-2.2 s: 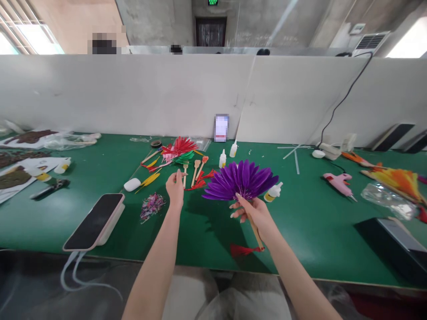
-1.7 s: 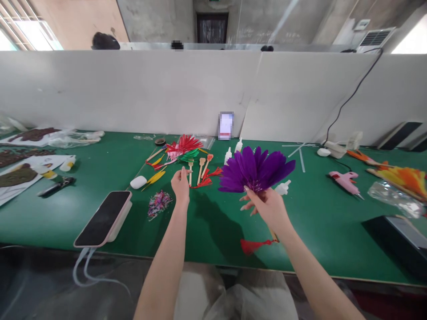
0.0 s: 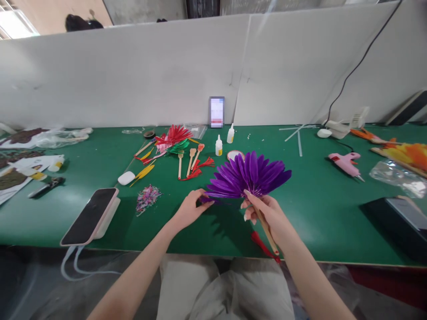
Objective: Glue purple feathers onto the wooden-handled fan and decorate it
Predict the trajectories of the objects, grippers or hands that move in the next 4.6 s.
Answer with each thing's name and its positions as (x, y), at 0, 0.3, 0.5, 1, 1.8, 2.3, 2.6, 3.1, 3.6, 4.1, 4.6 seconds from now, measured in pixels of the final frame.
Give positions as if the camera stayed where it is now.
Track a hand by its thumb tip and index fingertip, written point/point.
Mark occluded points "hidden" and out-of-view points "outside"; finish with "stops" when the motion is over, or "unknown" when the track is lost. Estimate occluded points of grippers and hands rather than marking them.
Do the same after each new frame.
purple feather fan with wooden handle: (250, 185) (246, 187) (249, 187) (247, 191) (243, 193) (241, 193) stops
single purple feather: (207, 200) (203, 200) (204, 199) (191, 192) (191, 180) (217, 189) (216, 189) (216, 188) (216, 187) (216, 186) hidden
left hand: (214, 203)/(210, 201) (207, 203)/(202, 192) (210, 198)/(208, 193) (196, 192)/(189, 197) (191, 181)/(183, 173) (225, 181)/(219, 181) (225, 180)/(219, 181) unknown
right hand: (246, 193)/(245, 204) (244, 192)/(242, 204) (248, 190)/(244, 204) (256, 188)/(243, 209) (253, 190)/(236, 211) (247, 195)/(232, 214) (246, 196)/(231, 216) unknown

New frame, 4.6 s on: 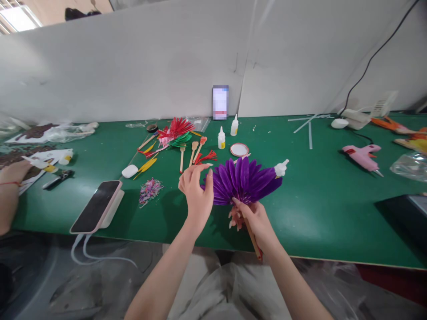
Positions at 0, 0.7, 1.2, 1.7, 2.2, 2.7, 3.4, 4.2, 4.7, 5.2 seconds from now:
purple feather fan with wooden handle: (242, 190) (241, 190) (240, 190) (238, 193) (236, 195) (230, 197) (227, 202) (225, 206) stops
left hand: (211, 173)/(211, 168) (205, 174)/(208, 170) (203, 175)/(206, 171) (200, 177)/(201, 173) (199, 177)/(200, 172) (215, 159)/(217, 158) (236, 169)/(232, 171) (241, 173)/(238, 178) stops
right hand: (233, 198)/(233, 213) (234, 199)/(233, 214) (234, 198)/(233, 214) (231, 198)/(230, 213) (229, 200)/(229, 214) (225, 203)/(228, 219) (221, 207)/(225, 219) (219, 211)/(224, 222) (219, 210)/(224, 225) (220, 211)/(225, 226)

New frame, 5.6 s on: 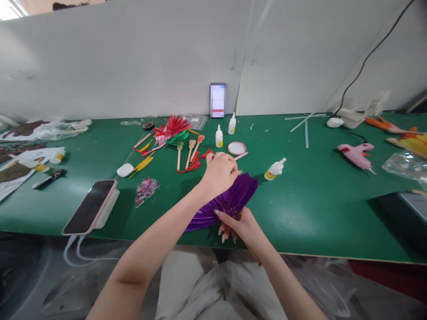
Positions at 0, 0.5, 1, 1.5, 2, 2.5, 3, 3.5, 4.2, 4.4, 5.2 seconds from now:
purple feather fan with wooden handle: (224, 205) (228, 197) (228, 193) (230, 173) (231, 173) (217, 193) (211, 192) (206, 193) stops
left hand: (240, 171)/(235, 177) (206, 151)/(207, 152) (171, 186)/(174, 184) (158, 195)/(162, 193) (158, 198)/(162, 196) (158, 198)/(161, 196) (158, 198)/(161, 196) (200, 227)/(207, 216) (208, 229)/(217, 219) stops
right hand: (216, 211)/(221, 226) (223, 201)/(224, 220) (221, 197)/(224, 210) (219, 176)/(223, 188) (235, 176)/(235, 167) (228, 202)/(228, 172) (214, 204)/(227, 174) (224, 190)/(224, 188) (220, 182)/(218, 178) (219, 182)/(218, 179) (222, 183)/(214, 184)

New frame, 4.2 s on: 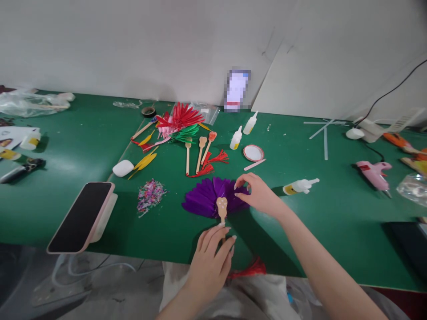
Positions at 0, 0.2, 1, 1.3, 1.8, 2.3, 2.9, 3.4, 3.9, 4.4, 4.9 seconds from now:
left hand: (226, 250)/(236, 240) (226, 250)/(237, 240) (226, 249)/(236, 240) (226, 249)/(236, 239) (226, 248)/(236, 238) (225, 248)/(235, 238) (225, 249)/(236, 239) (125, 227)/(79, 221) (95, 234)/(72, 220) (84, 265)/(54, 255) (131, 211)/(115, 193)
right hand: (238, 193)/(237, 189) (237, 194)/(236, 191) (247, 201)/(234, 198) (245, 193)/(235, 198) (239, 209)/(227, 195) (234, 192)/(224, 180) (241, 188)/(237, 172) (249, 195)/(241, 179) (249, 195)/(243, 180) (246, 195)/(243, 181) (245, 195)/(245, 180)

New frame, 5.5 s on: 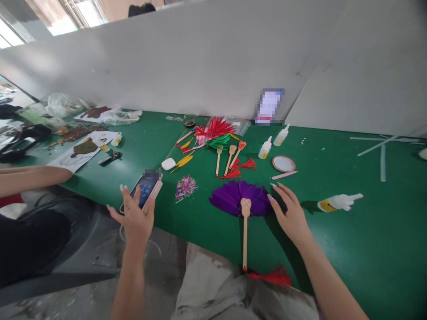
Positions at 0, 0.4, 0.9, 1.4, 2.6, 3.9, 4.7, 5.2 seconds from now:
pale pink tape strip: (284, 175) (284, 175) (284, 175) (284, 175) (290, 172) (289, 197) (276, 188) (271, 189)
left hand: (153, 198)/(122, 189) (161, 192)/(138, 179) (156, 194)/(130, 183) (172, 196)/(164, 185) (287, 178)/(282, 179) (298, 206)/(291, 189) (277, 181)/(280, 186) (272, 183)/(275, 189)
right hand: (271, 199)/(273, 186) (272, 199)/(273, 186) (271, 199)/(273, 186) (273, 198)/(275, 186) (310, 188)/(315, 182) (304, 189)/(289, 193) (288, 192)/(277, 197) (284, 195)/(275, 198)

